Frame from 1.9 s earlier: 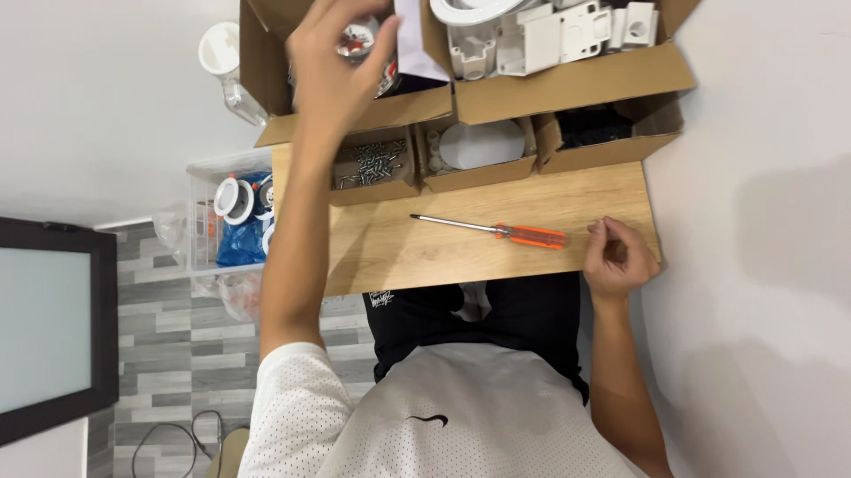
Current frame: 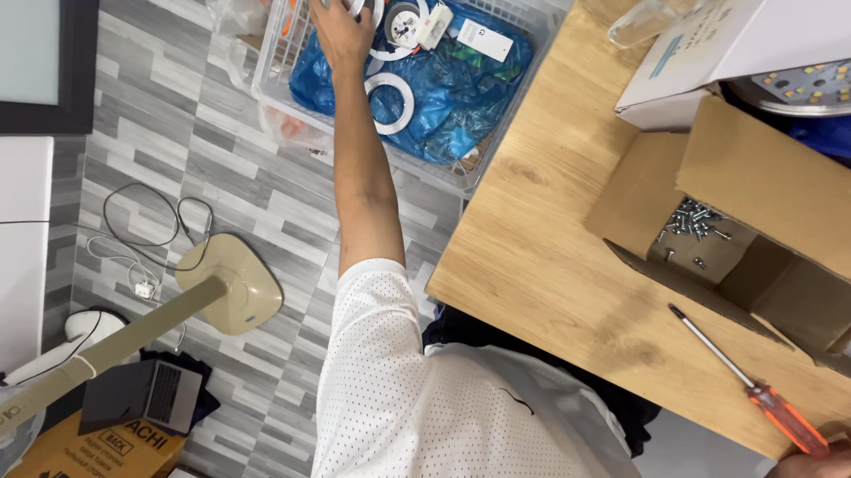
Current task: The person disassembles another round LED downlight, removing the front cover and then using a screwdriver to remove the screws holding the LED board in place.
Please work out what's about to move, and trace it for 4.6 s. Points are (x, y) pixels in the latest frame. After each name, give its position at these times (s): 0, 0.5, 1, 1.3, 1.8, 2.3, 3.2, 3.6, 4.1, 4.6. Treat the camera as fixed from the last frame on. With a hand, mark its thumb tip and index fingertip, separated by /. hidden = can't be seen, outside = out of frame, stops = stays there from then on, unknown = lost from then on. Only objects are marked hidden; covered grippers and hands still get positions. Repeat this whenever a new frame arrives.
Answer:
orange-handled screwdriver: (755, 390) (755, 390) (755, 390) (755, 390) (755, 390) (755, 390) (755, 390) (755, 390) (743, 378) (777, 413)
grey downlight housing with LED board and orange clips: (356, 7) (326, 31) (410, 248) (622, 402) (694, 442) (707, 445) (728, 403) (695, 407) (686, 383) (682, 373)
white downlight trim ring: (362, 8) (331, 13) (386, 236) (593, 377) (669, 420) (682, 420) (590, 285) (618, 317) stops
white round diffuser disc: hidden hidden hidden hidden hidden hidden (596, 287) (620, 321) stops
left hand: outside (295, 29)/(316, 11) (375, 332)/(409, 205) outside/(644, 375) outside/(762, 473) outside/(774, 477) (586, 320)/(581, 260) outside/(753, 429) (699, 432)/(713, 386) (693, 415)/(710, 377)

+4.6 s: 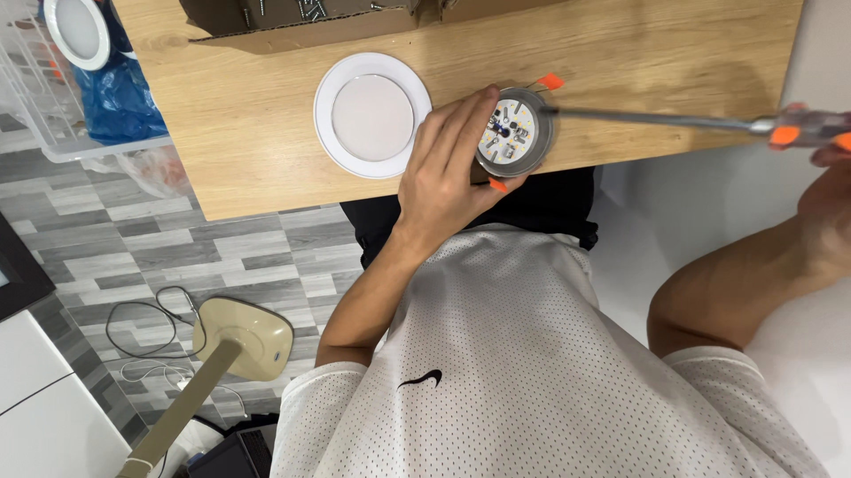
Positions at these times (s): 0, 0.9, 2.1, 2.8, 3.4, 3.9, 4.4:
orange-handled screwdriver: (593, 98) (678, 117) (656, 104) (653, 83) (689, 112) (683, 111) (685, 125)

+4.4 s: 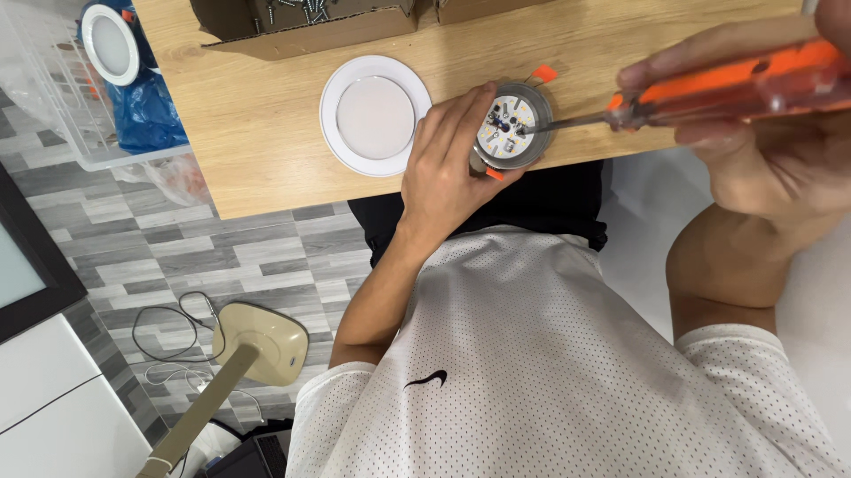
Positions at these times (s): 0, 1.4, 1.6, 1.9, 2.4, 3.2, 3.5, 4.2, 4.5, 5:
orange-handled screwdriver: (652, 106) (635, 120) (628, 116) (611, 127) (621, 111) (602, 143) (563, 137) (549, 151) (611, 140) (624, 185)
grey downlight housing with LED board and orange clips: (512, 126) (514, 124) (514, 124) (514, 124) (514, 122) (511, 119) (510, 120) (512, 121) (511, 128) (511, 188)
left hand: (533, 159)/(493, 98) (529, 159)/(500, 93) (528, 159)/(498, 91) (532, 160)/(498, 94) (530, 159)/(495, 94) (534, 155)/(496, 93) (529, 148)/(498, 98) (523, 141)/(504, 95) (534, 161)/(507, 99) (522, 251)/(518, 136)
right hand: (704, 132)/outside (673, 151)/(640, 102) (674, 142)/(838, 70) (620, 170)/(657, 97) (594, 130)/(651, 72) (550, 136)/(560, 121) (530, 129)/(535, 122) (517, 151)/(520, 145) (553, 139)/(558, 118) (549, 186)/(562, 145)

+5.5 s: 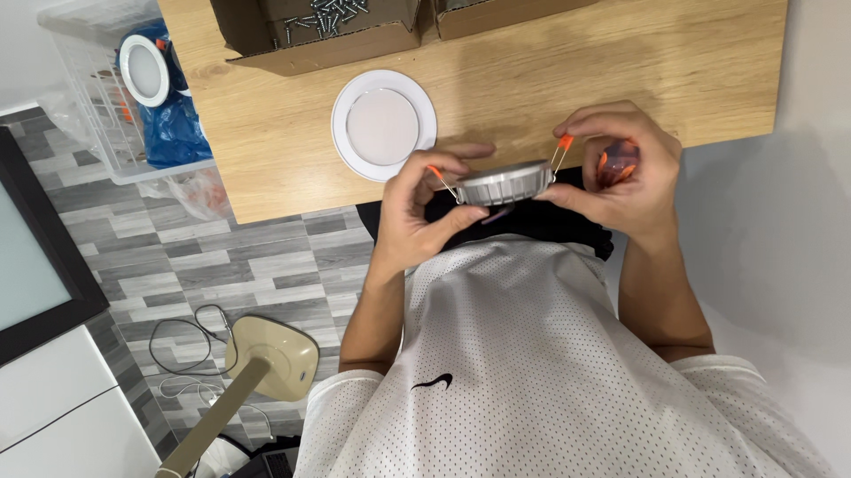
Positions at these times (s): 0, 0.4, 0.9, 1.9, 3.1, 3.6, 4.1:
orange-handled screwdriver: (617, 162) (613, 151) (611, 149) (608, 150) (578, 176) (561, 133) (602, 90)
grey downlight housing with LED board and orange clips: (504, 185) (497, 161) (495, 157) (490, 147) (472, 163) hidden hidden
left hand: (496, 225)/(473, 180) (486, 189)/(446, 167) (487, 186)/(438, 183) (480, 173)/(430, 178) (471, 199)/(459, 165) unknown
right hand: (543, 194)/(578, 136) (538, 179)/(589, 140) (536, 173)/(580, 142) (532, 159)/(576, 138) (532, 177)/(547, 118) (523, 132)/(530, 101) (483, 107)/(480, 84)

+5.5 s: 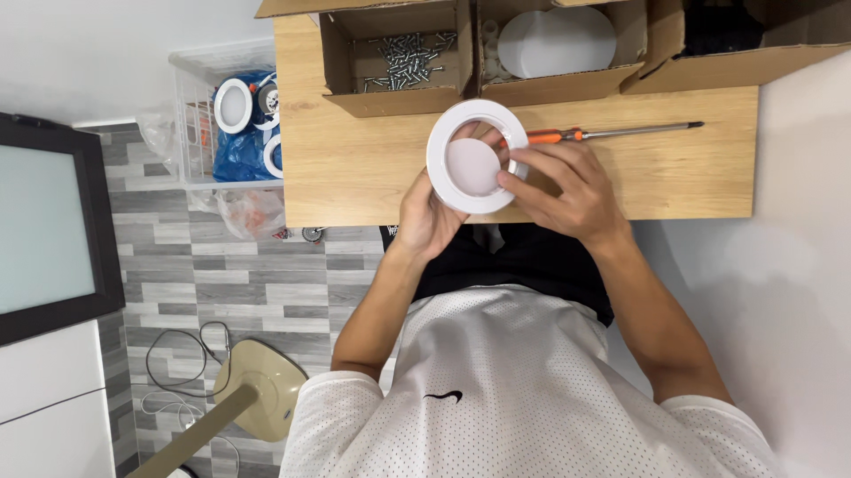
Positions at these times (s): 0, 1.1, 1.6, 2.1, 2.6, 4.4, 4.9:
white downlight trim ring: (477, 157) (549, 151) (537, 128) (538, 148) (544, 144) hidden hidden
white round diffuser disc: (472, 166) (530, 43) stops
left hand: (441, 162)/(475, 139) (505, 129)/(504, 94) (495, 145)/(495, 111) (496, 153)/(500, 165) (500, 161)/(501, 156) (502, 192)/(503, 176) (500, 191)/(503, 175)
right hand: (514, 190)/(502, 186) (590, 168)/(579, 168) (584, 173)/(613, 134) (580, 153)/(584, 153) (577, 156)/(599, 137) unknown

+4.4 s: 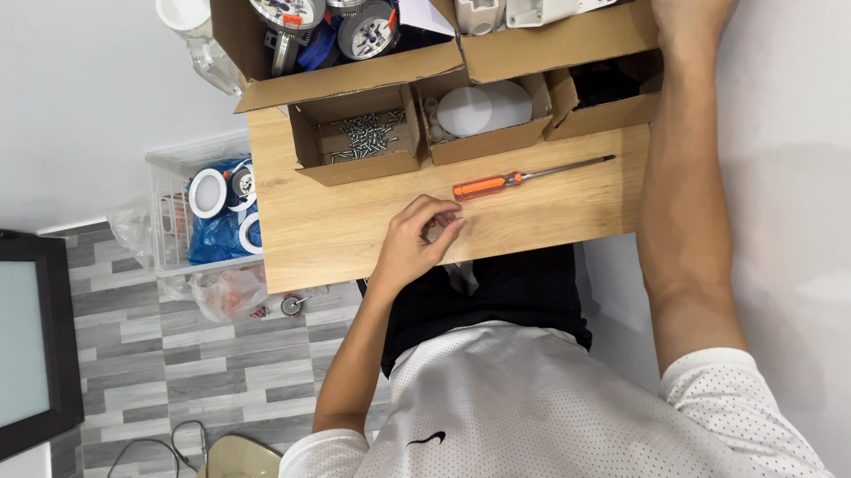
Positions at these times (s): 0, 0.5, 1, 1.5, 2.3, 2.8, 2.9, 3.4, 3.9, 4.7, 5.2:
white-rimmed downlight with dark finned back: (207, 193) (207, 193) (207, 193) (196, 192) (204, 193) (168, 232) (157, 249) (385, 263) (476, 234) (488, 210) (480, 194)
left hand: (465, 229)/(464, 215) (464, 229)/(464, 214) (397, 247)/(396, 239) (177, 173)/(163, 179) (200, 161)/(155, 186) (150, 268)/(118, 220) (103, 299)/(64, 237) (382, 382)/(319, 249) (526, 353)/(481, 262) (533, 313)/(486, 201) (501, 251)/(453, 159)

